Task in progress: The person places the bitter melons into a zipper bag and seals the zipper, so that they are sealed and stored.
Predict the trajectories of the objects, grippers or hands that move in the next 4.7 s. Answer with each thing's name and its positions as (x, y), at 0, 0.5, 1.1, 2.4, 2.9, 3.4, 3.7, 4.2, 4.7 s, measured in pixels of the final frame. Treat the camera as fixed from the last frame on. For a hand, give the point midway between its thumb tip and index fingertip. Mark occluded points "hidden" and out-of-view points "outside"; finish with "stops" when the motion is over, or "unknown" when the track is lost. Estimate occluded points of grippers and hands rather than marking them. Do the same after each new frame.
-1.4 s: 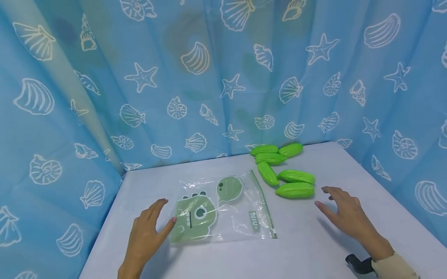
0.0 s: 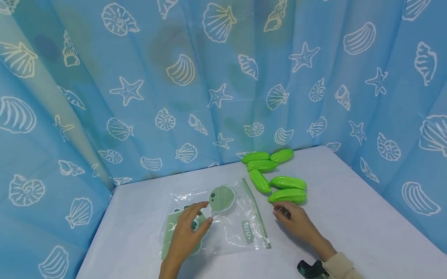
left hand: (215, 207) (226, 204) (229, 205) (256, 200) (257, 206) (256, 209) (254, 210) (254, 207) (253, 204)
right hand: (274, 206) (266, 204) (258, 202) stops

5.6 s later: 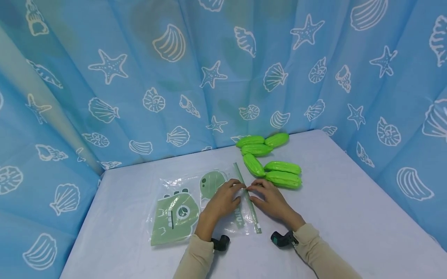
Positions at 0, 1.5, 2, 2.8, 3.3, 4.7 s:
clear zipper bag with green dinosaur print: (205, 204) (201, 204) (199, 201) (198, 204) (193, 207) (191, 204)
green bitter melon: (284, 180) (284, 180) (284, 180) (284, 180) (284, 180) (280, 171)
left hand: (246, 189) (240, 190) (229, 185) (225, 188) stops
right hand: (251, 191) (246, 196) (247, 195) (248, 194) (249, 173) (279, 170)

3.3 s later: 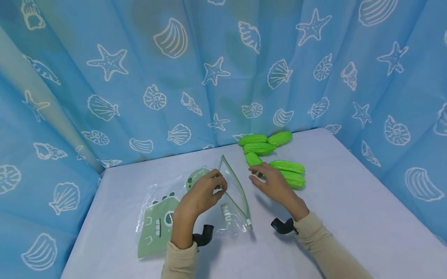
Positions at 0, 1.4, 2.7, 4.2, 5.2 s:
green bitter melon: (292, 180) (284, 171) (249, 161) (232, 177) (231, 193)
right hand: (252, 173) (283, 170) (260, 157) (237, 174) (233, 178)

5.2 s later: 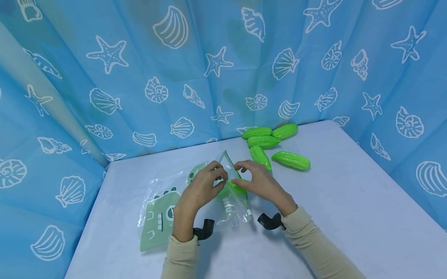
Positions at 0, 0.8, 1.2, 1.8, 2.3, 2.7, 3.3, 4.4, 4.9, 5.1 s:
green bitter melon: (234, 188) (184, 192) stops
green bitter melon: (261, 157) (261, 157) (260, 157) (262, 156) (262, 155) (272, 158) (275, 183) (255, 186) (245, 188) (241, 187)
right hand: (237, 173) (263, 156) (265, 161) (268, 162) (271, 160) (279, 162) (286, 179) (262, 185) (251, 187) (249, 186)

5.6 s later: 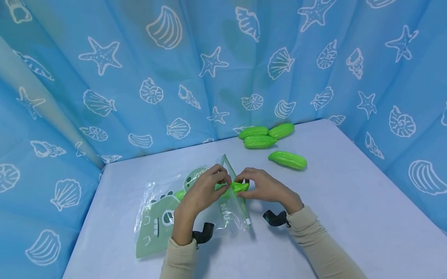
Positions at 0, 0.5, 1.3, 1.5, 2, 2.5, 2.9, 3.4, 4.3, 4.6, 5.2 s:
green bitter melon: (233, 188) (228, 188) (222, 200) stops
green bitter melon: (288, 160) (288, 160) (288, 160) (288, 160) (288, 160) (288, 160) (286, 159) (284, 158) (269, 156) (263, 160) (249, 167)
right hand: (239, 188) (235, 186) (237, 178) (249, 168) (271, 156) (293, 150) (296, 153) (295, 159) (281, 155) (275, 159) (261, 166)

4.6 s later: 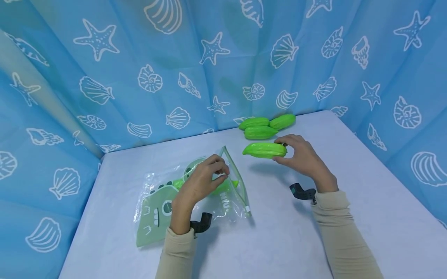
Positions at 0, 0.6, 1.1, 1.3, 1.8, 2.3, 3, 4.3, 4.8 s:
green bitter melon: (265, 150) (252, 158) (245, 163) (242, 166) (237, 171) (235, 173) (232, 176) (229, 179) (229, 179)
right hand: (276, 150) (262, 158) (254, 163) (251, 165) (244, 170) (239, 172) (235, 174) (270, 139) (271, 131)

